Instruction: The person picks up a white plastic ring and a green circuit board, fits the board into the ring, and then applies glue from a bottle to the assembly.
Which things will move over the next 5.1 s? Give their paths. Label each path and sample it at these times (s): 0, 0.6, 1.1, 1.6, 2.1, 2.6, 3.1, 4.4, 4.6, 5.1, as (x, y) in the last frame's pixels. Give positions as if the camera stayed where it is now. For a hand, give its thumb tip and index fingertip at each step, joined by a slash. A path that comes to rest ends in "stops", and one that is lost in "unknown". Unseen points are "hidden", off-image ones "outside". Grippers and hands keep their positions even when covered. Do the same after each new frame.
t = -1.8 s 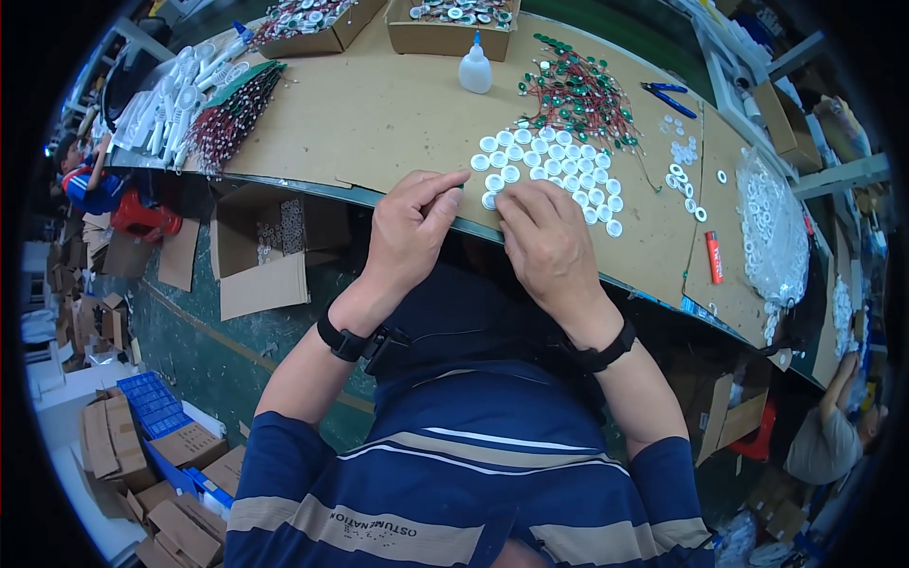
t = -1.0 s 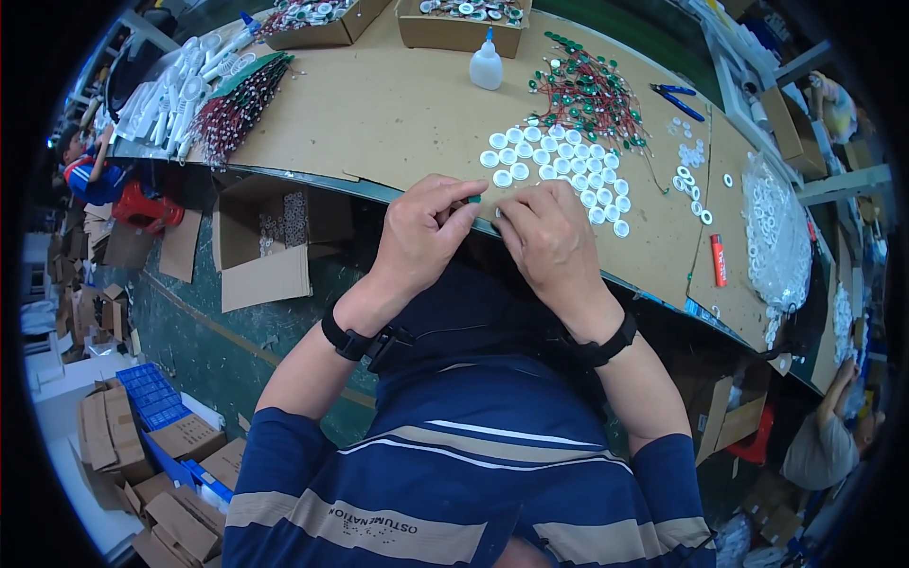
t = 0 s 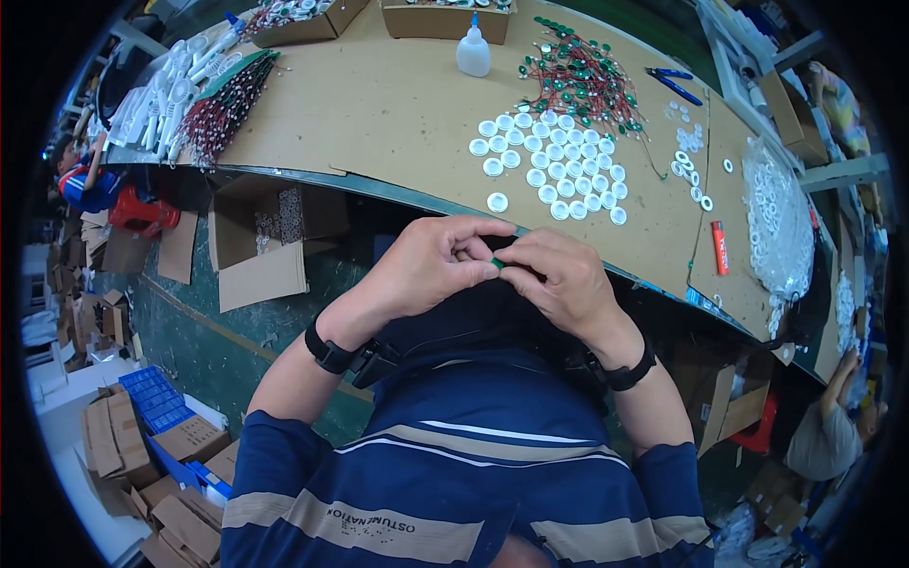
white plastic ring: (497, 202) (497, 202) (498, 201) (501, 205) hidden hidden hidden (531, 212) stops
small green circuit board with wires: (497, 263) (504, 256) (520, 239) (508, 209) (500, 205) (505, 205) (505, 209) (529, 214) stops
left hand: (490, 270)/(506, 230) (489, 253)/(509, 224) (490, 209)/(500, 185) (486, 212)/(497, 184) (490, 214)/(492, 196) (492, 212)/(491, 197) (488, 214)/(490, 203) (514, 225)/(524, 216) (517, 228)/(526, 220) (522, 230)/(530, 219)
right hand: (504, 274)/(500, 253) (510, 267)/(509, 247) (526, 249)/(527, 230) (517, 219)/(516, 201) (514, 212)/(511, 197) (514, 210)/(514, 202) (517, 209)/(514, 201) (549, 203)/(546, 187) (561, 183)/(560, 162) (495, 89)/(505, 48)

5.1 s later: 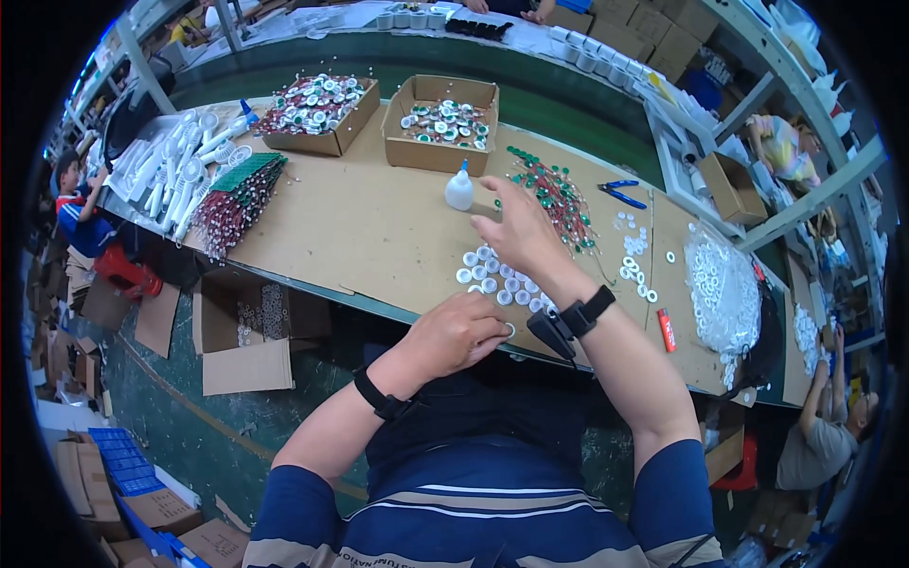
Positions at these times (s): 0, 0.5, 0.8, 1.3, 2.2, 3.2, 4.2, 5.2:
white glue bottle with blue tip: (459, 190) (459, 195) (501, 212) (574, 326) (572, 326) (568, 325) (566, 328) (586, 330)
right hand: (475, 222)/(484, 183) (454, 202)/(466, 179) (493, 225)/(496, 200) (564, 335)/(569, 304) (563, 325)/(565, 310) (561, 324)/(560, 314) (556, 329)/(556, 321) (586, 325)/(575, 313)

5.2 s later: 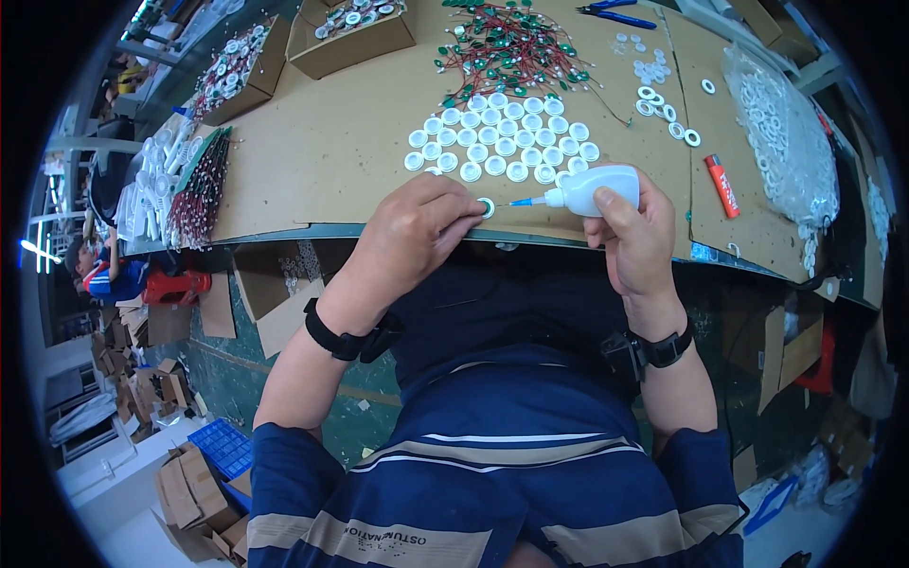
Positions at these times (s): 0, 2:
white glue bottle with blue tip: (594, 192) (568, 186)
right hand: (595, 185)/(582, 170) (559, 185)/(559, 178)

